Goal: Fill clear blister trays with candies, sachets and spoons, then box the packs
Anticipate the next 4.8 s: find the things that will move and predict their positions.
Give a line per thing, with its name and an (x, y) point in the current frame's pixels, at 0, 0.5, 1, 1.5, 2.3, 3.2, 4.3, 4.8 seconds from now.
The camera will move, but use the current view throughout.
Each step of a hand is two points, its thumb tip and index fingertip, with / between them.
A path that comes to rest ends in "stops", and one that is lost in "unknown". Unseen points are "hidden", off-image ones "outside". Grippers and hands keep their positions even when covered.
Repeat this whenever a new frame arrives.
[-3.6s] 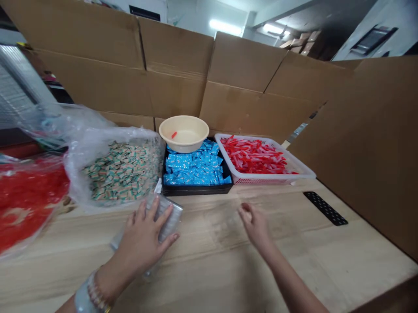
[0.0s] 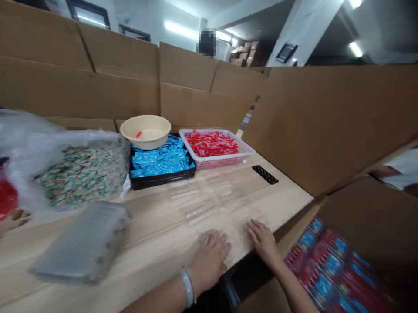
stack of clear blister trays: (84, 242) (82, 251) (69, 254) (32, 272) (7, 282) outside outside outside
clear blister tray: (225, 237) hidden hidden hidden hidden hidden hidden (201, 253)
clear blister tray: hidden hidden hidden (70, 253) (145, 209) (136, 214) stops
clear blister tray: hidden hidden hidden hidden hidden (53, 246) (132, 237) (132, 237)
clear blister tray: hidden hidden hidden hidden hidden hidden outside (109, 303)
left hand: (230, 270)/(234, 246) (108, 246)/(93, 213) (100, 252)/(83, 219) (61, 266)/(45, 233) (33, 265)/(14, 239) (48, 249)/(44, 226) (17, 280)/(5, 245) outside/(91, 272)
right hand: (251, 230)/(248, 223) (112, 226)/(121, 229) (87, 233)/(95, 234) (80, 244)/(90, 247) (142, 220)/(148, 222) (38, 240)/(53, 241) (12, 257)/(30, 259) (145, 294)/(152, 302)

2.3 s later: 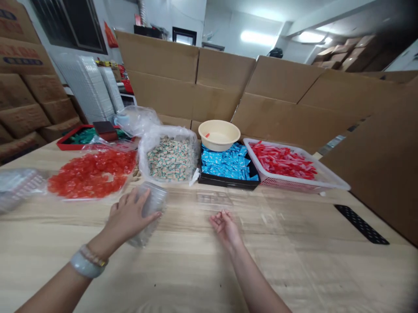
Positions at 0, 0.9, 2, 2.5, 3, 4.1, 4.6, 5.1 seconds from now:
stack of clear blister trays: (144, 213) (141, 208) (130, 216) (118, 215) (118, 215) (116, 213) (91, 227) (96, 219)
clear blister tray: (214, 202) (206, 203) stops
clear blister tray: hidden (158, 201) (204, 221) stops
clear blister tray: hidden hidden (145, 208) (203, 267) (213, 273) (207, 273) stops
clear blister tray: hidden hidden hidden hidden hidden (131, 205) (163, 212) (154, 206)
left hand: (158, 209)/(148, 188) (164, 203)/(161, 186) (149, 214)/(144, 190) (183, 267)/(192, 234) (196, 298)/(213, 275) (137, 214)/(128, 191) (113, 217)/(108, 197) (115, 221)/(106, 198)
right hand: (218, 212)/(221, 216) (160, 195)/(165, 199) (149, 199)/(153, 204) (225, 278)/(226, 288) (227, 301)/(223, 273) (139, 200)/(144, 206) (167, 205)/(169, 210) (112, 208)/(123, 209)

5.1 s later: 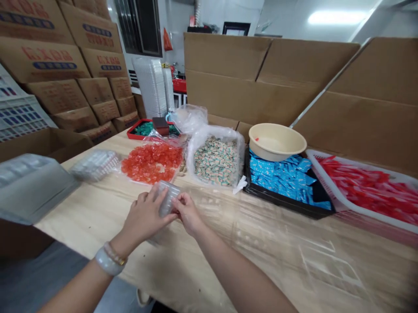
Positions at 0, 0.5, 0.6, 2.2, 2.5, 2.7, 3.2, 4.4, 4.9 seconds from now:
stack of clear blister trays: (160, 207) (157, 207) (145, 219) (81, 151) (91, 153) stops
clear blister tray: hidden (166, 213) (171, 233) hidden hidden hidden (194, 264) hidden hidden
left hand: (174, 214)/(167, 189) (169, 213)/(165, 191) (153, 222)/(151, 194) (100, 136)/(77, 133) (146, 154)/(142, 150) (197, 198)/(201, 193) (205, 221)/(213, 212) (281, 174)/(270, 155) (280, 188)/(278, 177)
right hand: (175, 202)/(181, 204) (171, 203)/(175, 209) (187, 222)/(190, 230) unknown

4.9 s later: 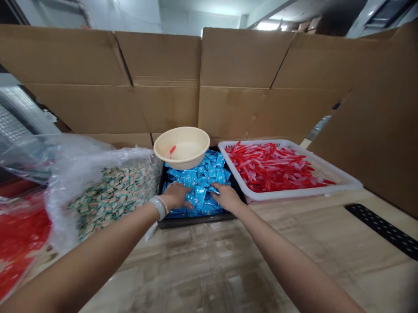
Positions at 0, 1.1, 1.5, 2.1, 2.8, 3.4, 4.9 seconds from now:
blue sachet: hidden (279, 211) (271, 215) stops
blue sachet: hidden (291, 222) (285, 230) (227, 231) stops
blue sachet: hidden hidden hidden (218, 270) (179, 238) stops
blue sachet: hidden (179, 172) (180, 203) (183, 296) outside (112, 293) (112, 293)
blue sachet: hidden hidden hidden hidden outside (125, 305) outside
left hand: (192, 210)/(191, 193) (187, 179)/(184, 177) unknown
right hand: (211, 195)/(209, 187) (294, 212)/(302, 221) (291, 223)/(286, 223) (211, 267)/(216, 268) outside outside/(122, 304) outside

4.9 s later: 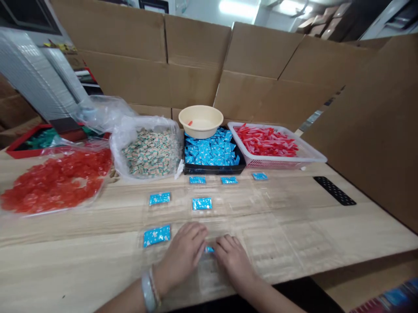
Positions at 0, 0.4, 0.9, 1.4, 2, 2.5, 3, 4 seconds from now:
clear blister tray: (214, 265) (215, 264) (212, 252) hidden hidden (213, 255) stops
blue sachet: hidden hidden hidden hidden (236, 149) (244, 204) (238, 204) (238, 204)
blue sachet: hidden hidden hidden hidden hidden (257, 199) (257, 234) (265, 236)
blue sachet: hidden hidden hidden hidden (194, 138) (232, 187) (257, 218) (306, 223)
blue sachet: hidden hidden hidden hidden hidden (219, 183) (243, 219) (285, 194)
left hand: (205, 244)/(212, 234) (204, 215)/(209, 206) (201, 190)/(205, 179) (214, 152)/(202, 145) (202, 141)/(199, 141) (230, 178)/(228, 175) (257, 218)/(253, 214) (286, 196)/(286, 190)
right hand: (216, 248)/(212, 248) (216, 242)/(210, 238) (217, 231)/(211, 221) (215, 165)/(216, 151) (235, 145)/(235, 146) (256, 195)/(260, 198) (272, 232)/(274, 223) (308, 223)/(312, 225)

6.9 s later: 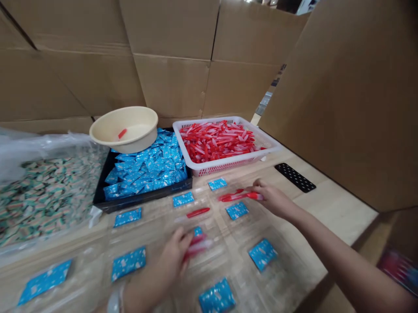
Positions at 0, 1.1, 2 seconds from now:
red wrapped spoon: (197, 240) (200, 305) (200, 305)
red wrapped spoon: (196, 250) outside outside
red wrapped spoon: (243, 192) (257, 230) (257, 230)
bunch of red wrapped spoons: (253, 196) hidden (295, 299)
left hand: (192, 254)/(201, 237) outside (265, 267)/(261, 237)

